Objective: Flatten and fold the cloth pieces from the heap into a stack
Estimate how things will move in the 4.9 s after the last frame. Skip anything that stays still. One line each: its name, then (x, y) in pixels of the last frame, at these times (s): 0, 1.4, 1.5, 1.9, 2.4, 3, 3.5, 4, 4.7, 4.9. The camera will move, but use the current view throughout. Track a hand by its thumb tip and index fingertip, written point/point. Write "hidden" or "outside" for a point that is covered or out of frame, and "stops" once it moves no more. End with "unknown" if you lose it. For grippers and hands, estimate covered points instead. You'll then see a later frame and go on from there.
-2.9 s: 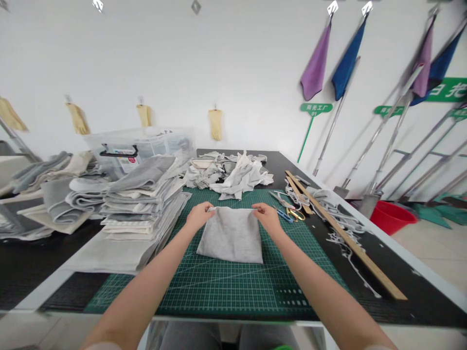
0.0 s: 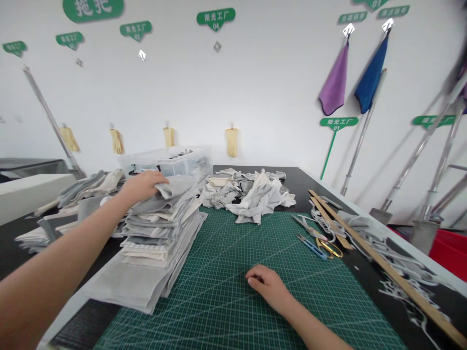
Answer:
left hand: (158, 186)/(165, 183) (177, 175)/(171, 165) (187, 187)/(181, 177) (193, 193)/(188, 184) unknown
right hand: (250, 278)/(247, 281) (251, 284)/(248, 287) (251, 285)/(248, 287) (251, 288)/(247, 289) (251, 288)/(248, 289) (261, 282)/(254, 288) (263, 276)/(256, 285) (256, 274)/(253, 293) stops

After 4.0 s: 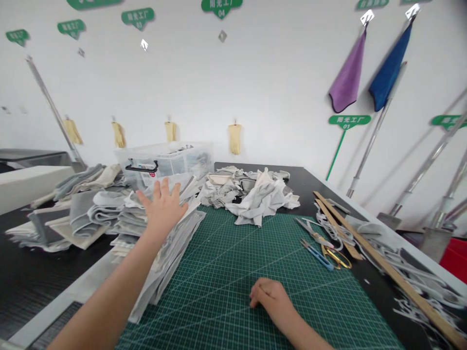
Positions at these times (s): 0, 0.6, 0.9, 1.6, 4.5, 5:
small grey cloth: (171, 185) (171, 185) (171, 185) (153, 190) (90, 194) (104, 197)
thin bundle of folded grey cloths: (150, 204) (150, 204) (150, 204) (151, 205) (93, 202) (100, 211)
left hand: (186, 203)/(180, 185) (176, 218)/(171, 187) (170, 217)/(172, 188) (169, 210)/(166, 187) (116, 220)/(122, 211) (120, 192)/(112, 185)
right hand: (254, 286)/(250, 308) (253, 285)/(249, 307) (253, 287)/(250, 309) (254, 290)/(251, 311) (246, 281)/(246, 304) (245, 280)/(245, 303)

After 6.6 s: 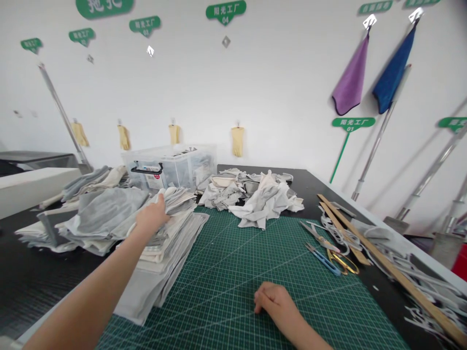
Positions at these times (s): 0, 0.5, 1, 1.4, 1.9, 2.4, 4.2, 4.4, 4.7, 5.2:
thick bundle of folded grey and white cloths: (169, 207) (140, 196) (151, 203) (161, 211) (159, 208) hidden (137, 184) (126, 185) (102, 190) (101, 208)
left hand: (169, 214)/(161, 195) (139, 194)/(135, 188) unknown
right hand: (256, 290)/(255, 313) (256, 286)/(255, 310) (254, 286)/(254, 310) (254, 288)/(253, 312) (254, 287)/(253, 312) (253, 288)/(253, 311) (254, 281)/(253, 305) stops

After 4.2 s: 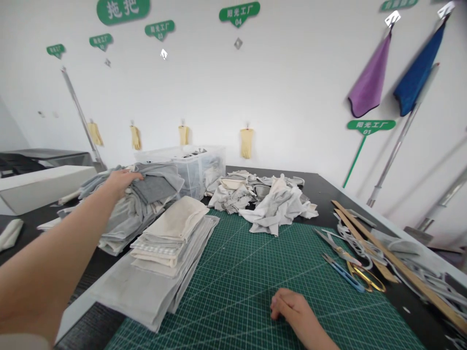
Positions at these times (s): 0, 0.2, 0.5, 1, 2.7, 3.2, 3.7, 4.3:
thick bundle of folded grey and white cloths: (152, 185) (142, 186) (119, 191) (117, 209) stops
folded cream cloths: (177, 221) (177, 221) (177, 221) (177, 221) (180, 218) (171, 222) (171, 224) (168, 230)
right hand: (273, 294)/(272, 320) (272, 293)/(271, 319) (271, 294)/(271, 320) (271, 295)/(271, 320) (276, 300)/(274, 322) stops

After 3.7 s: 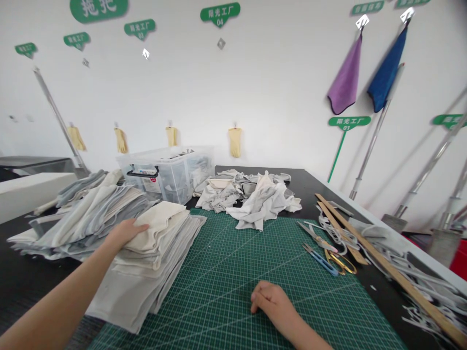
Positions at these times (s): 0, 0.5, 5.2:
left hand: (145, 226)/(134, 223) (178, 220)/(177, 211) (230, 224)/(229, 224)
right hand: (253, 292)/(250, 312) (252, 293)/(250, 312) (279, 259)/(269, 251)

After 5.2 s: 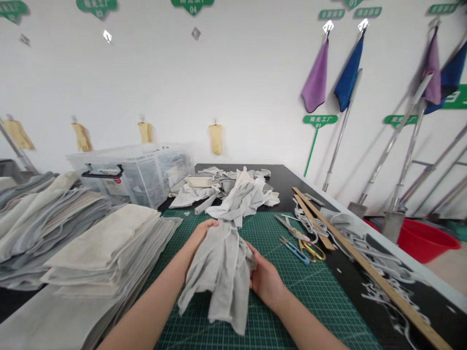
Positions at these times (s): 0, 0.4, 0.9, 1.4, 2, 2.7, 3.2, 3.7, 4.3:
large light grey cloth: (219, 270) (219, 290) (219, 257) (226, 279) (214, 276) (235, 295) (232, 302) (236, 300) (236, 296)
left hand: (205, 224)/(205, 223) (207, 258)/(208, 238) (171, 241)/(175, 235) (162, 240)/(163, 234) (222, 312)/(232, 312) (208, 266)/(213, 267) (222, 279)/(228, 278) (224, 291)/(234, 277) (190, 256)/(197, 246)
right hand: (252, 256)/(244, 248) (244, 265)/(244, 268) (274, 245)/(274, 252) (282, 243)/(282, 247) (267, 280)/(250, 257) (260, 260)/(256, 263) (237, 298)/(234, 265) (249, 279)/(246, 286) (274, 255)/(279, 271)

